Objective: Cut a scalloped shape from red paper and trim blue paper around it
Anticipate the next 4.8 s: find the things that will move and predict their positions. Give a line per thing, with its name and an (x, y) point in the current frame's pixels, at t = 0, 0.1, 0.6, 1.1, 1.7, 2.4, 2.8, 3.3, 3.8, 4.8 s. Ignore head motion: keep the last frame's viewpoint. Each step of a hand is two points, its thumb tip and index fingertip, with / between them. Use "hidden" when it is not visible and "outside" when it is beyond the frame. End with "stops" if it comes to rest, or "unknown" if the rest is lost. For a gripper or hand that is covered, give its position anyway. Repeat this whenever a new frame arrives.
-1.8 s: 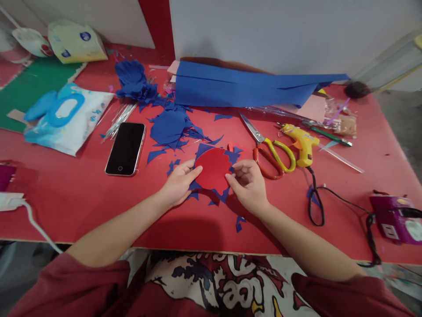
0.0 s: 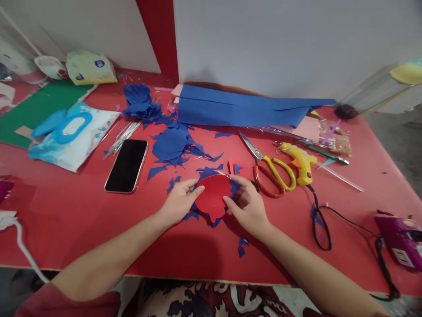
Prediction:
large red scalloped paper template: (214, 196) (214, 197) (214, 197) (213, 197) (211, 198) (212, 196) (208, 190) (210, 188) stops
square of blue paper: (208, 174) (209, 174) (208, 175) (208, 175) (209, 175) (208, 175) (198, 175) (197, 176) (198, 176) (197, 193)
left hand: (210, 186)/(210, 186) (210, 187)/(210, 188) (211, 188)/(210, 186) (212, 187)/(211, 185) (210, 186)/(210, 183) (207, 185)/(206, 185) (203, 182)/(198, 186) (204, 181)/(197, 185) (203, 179)/(203, 177) (201, 180)/(201, 177)
right hand: (225, 197)/(228, 179) (227, 196)/(228, 178) (234, 191)/(230, 180) (233, 190)/(231, 183) (234, 190)/(232, 183) (227, 197)/(226, 184) (223, 202)/(215, 203) (220, 203)/(215, 201) (222, 201)/(216, 192) (222, 202)/(220, 184)

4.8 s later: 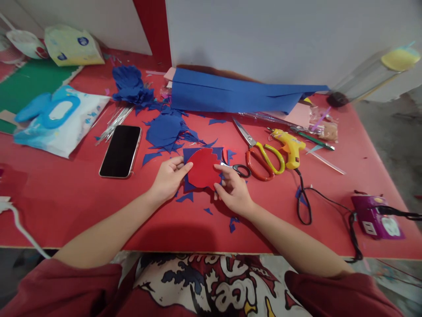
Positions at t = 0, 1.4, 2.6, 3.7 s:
small red scalloped paper template: hidden (224, 151) (230, 142) (206, 181)
square of blue paper: (191, 176) (198, 175) (202, 177) (200, 187)
left hand: (194, 163)/(194, 161) (193, 163)/(196, 161) (195, 167)/(201, 165) (205, 178)/(209, 169)
right hand: (215, 184)/(213, 168) (227, 152)/(221, 146) (243, 133)/(241, 129) (216, 174)/(214, 166)

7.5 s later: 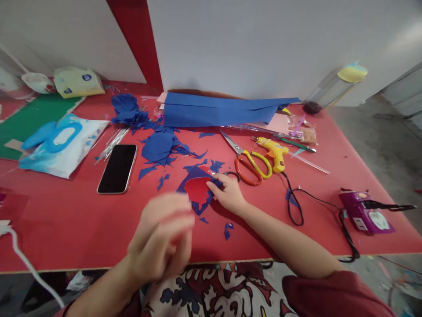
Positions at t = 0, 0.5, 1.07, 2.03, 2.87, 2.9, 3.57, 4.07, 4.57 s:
small red scalloped paper template: (197, 189) (199, 185) (185, 180) (187, 144) (186, 152) (186, 153) (188, 155) (191, 157) (192, 159)
square of blue paper: (196, 180) (196, 191) (185, 187) (190, 147) (188, 156) (188, 156) (190, 158) (193, 161) (193, 162)
black-handled scissors: (231, 175) (227, 176) (221, 177) (225, 174) (217, 180) stops
left hand: (190, 212)/(190, 195) (193, 185)/(192, 181) (181, 177)/(179, 178) (185, 140)/(182, 140) (182, 148)/(176, 152) (182, 148)/(176, 152) (184, 150)/(178, 152) (189, 152)/(182, 154) (189, 153)/(182, 157)
right hand: (207, 182)/(207, 183) (210, 181)/(212, 183) (221, 180)/(218, 179) (233, 181)/(235, 177) (226, 193)/(219, 185) (226, 193)/(219, 185) (223, 196)/(221, 185) (234, 196)/(220, 186) (230, 192)/(220, 188)

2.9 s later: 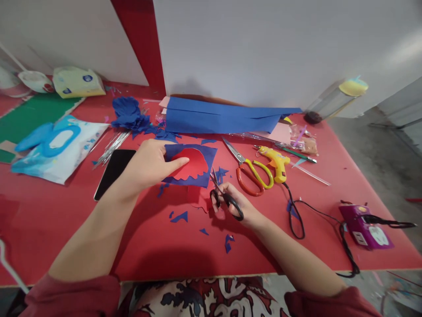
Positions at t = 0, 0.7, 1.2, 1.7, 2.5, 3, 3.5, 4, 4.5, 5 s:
small red scalloped paper template: (189, 164) (191, 166) (194, 168) (195, 170) (198, 171) (200, 170) (201, 171) (203, 170) stops
square of blue paper: (192, 167) (193, 169) (196, 172) (197, 173) (199, 174) (201, 172) (202, 173) (204, 173) stops
black-handled scissors: (221, 194) (219, 193) (222, 193) (221, 193) (222, 192) (224, 191) (225, 192) (227, 191) stops
left hand: (186, 159)/(180, 162) (188, 161)/(181, 162) (193, 163)/(186, 164) (193, 165)/(185, 168) (196, 166)/(188, 169) (197, 165)/(184, 169) (197, 165)/(187, 169) (201, 165)/(194, 168) (202, 165)/(188, 169) (202, 165)/(186, 170)
right hand: (230, 208)/(222, 198) (227, 211)/(224, 197) (239, 213)/(223, 199) (236, 209)/(224, 201) (236, 209)/(223, 199) (238, 206)/(224, 198) (240, 206)/(225, 199) (240, 203)/(225, 198) stops

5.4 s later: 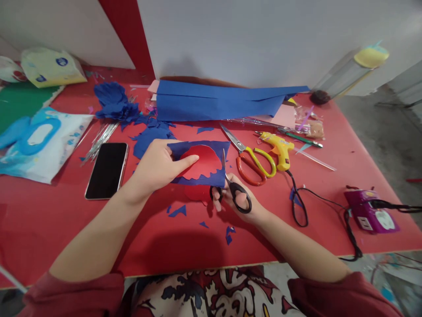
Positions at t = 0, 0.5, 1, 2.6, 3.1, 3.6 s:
left hand: (198, 157)/(185, 162) (193, 156)/(179, 161) (193, 160)/(178, 163) (191, 160)/(174, 163) (191, 162)/(167, 159) (194, 165)/(170, 161)
right hand: (242, 196)/(225, 192) (237, 200)/(226, 191) (238, 203)/(224, 192) (236, 202)/(224, 193) stops

